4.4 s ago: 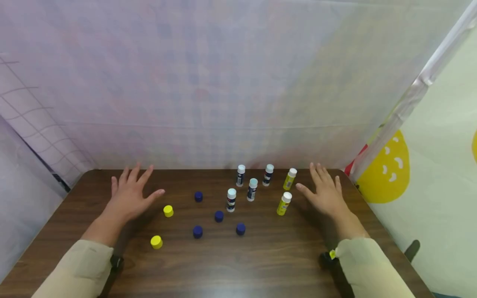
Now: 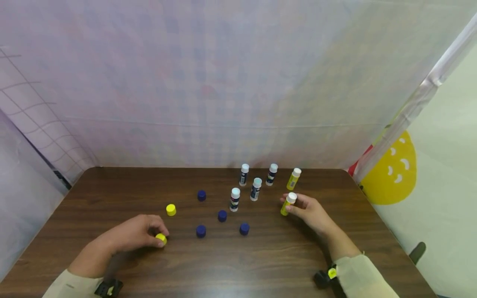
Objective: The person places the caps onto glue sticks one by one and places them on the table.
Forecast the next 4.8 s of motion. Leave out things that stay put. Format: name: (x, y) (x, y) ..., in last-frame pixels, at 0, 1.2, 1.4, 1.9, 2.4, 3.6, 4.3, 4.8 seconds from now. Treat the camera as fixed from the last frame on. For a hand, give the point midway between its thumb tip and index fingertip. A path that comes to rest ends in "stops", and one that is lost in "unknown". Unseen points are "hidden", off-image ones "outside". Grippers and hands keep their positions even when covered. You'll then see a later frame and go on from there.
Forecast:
yellow glue stick cap: (161, 239) (179, 222) (182, 218) (190, 212) (199, 204) (210, 201) (212, 203) (214, 205)
yellow glue stick: (288, 204) (282, 199) (279, 197) (272, 195) (263, 194) (251, 196) (243, 202) (240, 204)
left hand: (177, 239) (191, 222) (194, 218) (200, 211) (209, 204) (218, 201) (220, 204) (222, 206)
right hand: (289, 200) (283, 195) (280, 194) (274, 192) (265, 192) (253, 195) (245, 201) (242, 205)

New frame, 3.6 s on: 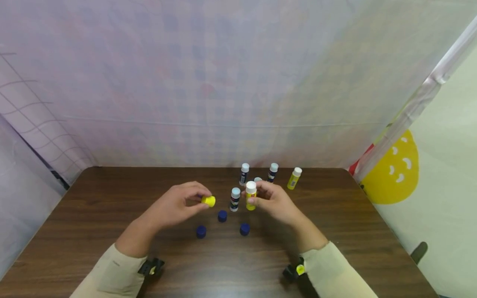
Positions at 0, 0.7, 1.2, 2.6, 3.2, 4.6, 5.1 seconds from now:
yellow glue stick cap: (209, 201) (212, 203) (214, 205) (221, 210) (222, 211) (224, 212) (225, 212)
yellow glue stick: (251, 196) (243, 202) (240, 205) (234, 213) stops
left hand: (218, 202) (220, 204) (222, 206) (227, 210) (228, 212) (231, 213) (234, 211)
right hand: (254, 195) (245, 201) (243, 205) (234, 214) stops

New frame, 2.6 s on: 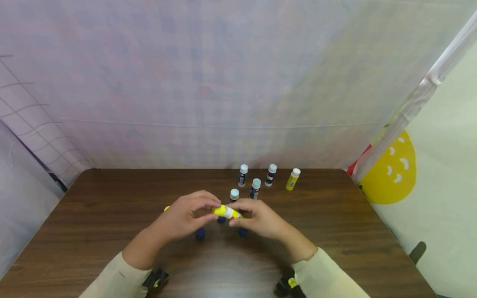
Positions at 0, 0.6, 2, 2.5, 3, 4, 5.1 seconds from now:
yellow glue stick cap: (220, 211) (221, 212) (223, 214) (224, 213) (225, 212) (235, 197) (282, 179)
yellow glue stick: (233, 214) (234, 215) (236, 215) (237, 214) (237, 213) (245, 201) (280, 190)
left hand: (226, 212) (227, 214) (230, 215) (233, 212) (233, 212) (233, 202) (211, 195)
right hand: (233, 215) (233, 216) (232, 216) (234, 215) (234, 214) (245, 201) (282, 184)

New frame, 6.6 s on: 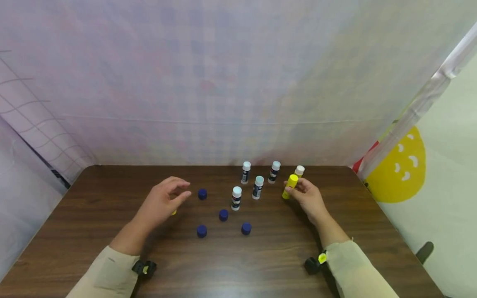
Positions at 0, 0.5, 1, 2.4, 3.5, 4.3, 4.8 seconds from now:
left hand: (199, 189) (194, 188) (190, 192) (184, 208) (184, 209) (187, 204) (188, 203)
right hand: (292, 182) (292, 183) (291, 184) (294, 183) (300, 185) (312, 171) (305, 170)

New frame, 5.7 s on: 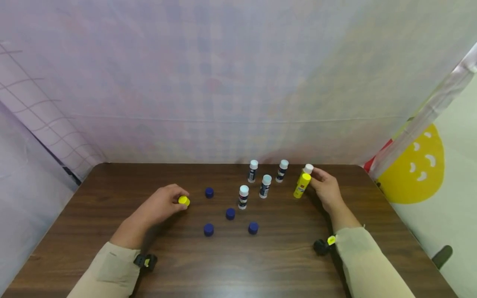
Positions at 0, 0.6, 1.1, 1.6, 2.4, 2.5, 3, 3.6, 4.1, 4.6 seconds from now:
yellow glue stick cap: (184, 201) (185, 200) (186, 199) (187, 196) (196, 190) (197, 190) (200, 191) (205, 194) (213, 200) (217, 201)
yellow glue stick: (307, 170) (311, 171) (319, 175) (327, 177) (305, 173) (300, 174) (283, 180) (275, 185) (266, 192) (260, 200)
left hand: (196, 200) (197, 200) (197, 199) (199, 196) (207, 191) (208, 191) (211, 193) (215, 196) (223, 202) (226, 203)
right hand: (312, 171) (314, 171) (323, 171) (330, 172) (308, 169) (304, 169) (287, 174) (280, 181) (271, 188) (263, 195)

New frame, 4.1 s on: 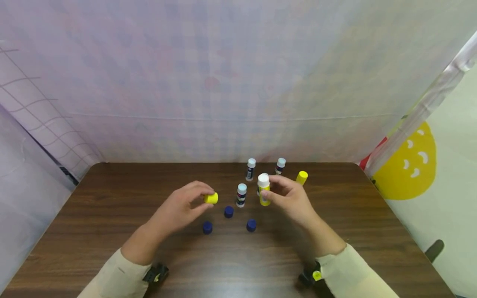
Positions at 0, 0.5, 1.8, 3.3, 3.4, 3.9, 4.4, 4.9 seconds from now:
yellow glue stick cap: (212, 198) (215, 199) (226, 209) (229, 214) stops
yellow glue stick: (264, 190) (258, 198) (240, 212) (247, 215) stops
left hand: (221, 200) (224, 201) (234, 210) (237, 215) (238, 215) stops
right hand: (268, 186) (260, 193) (242, 213) stops

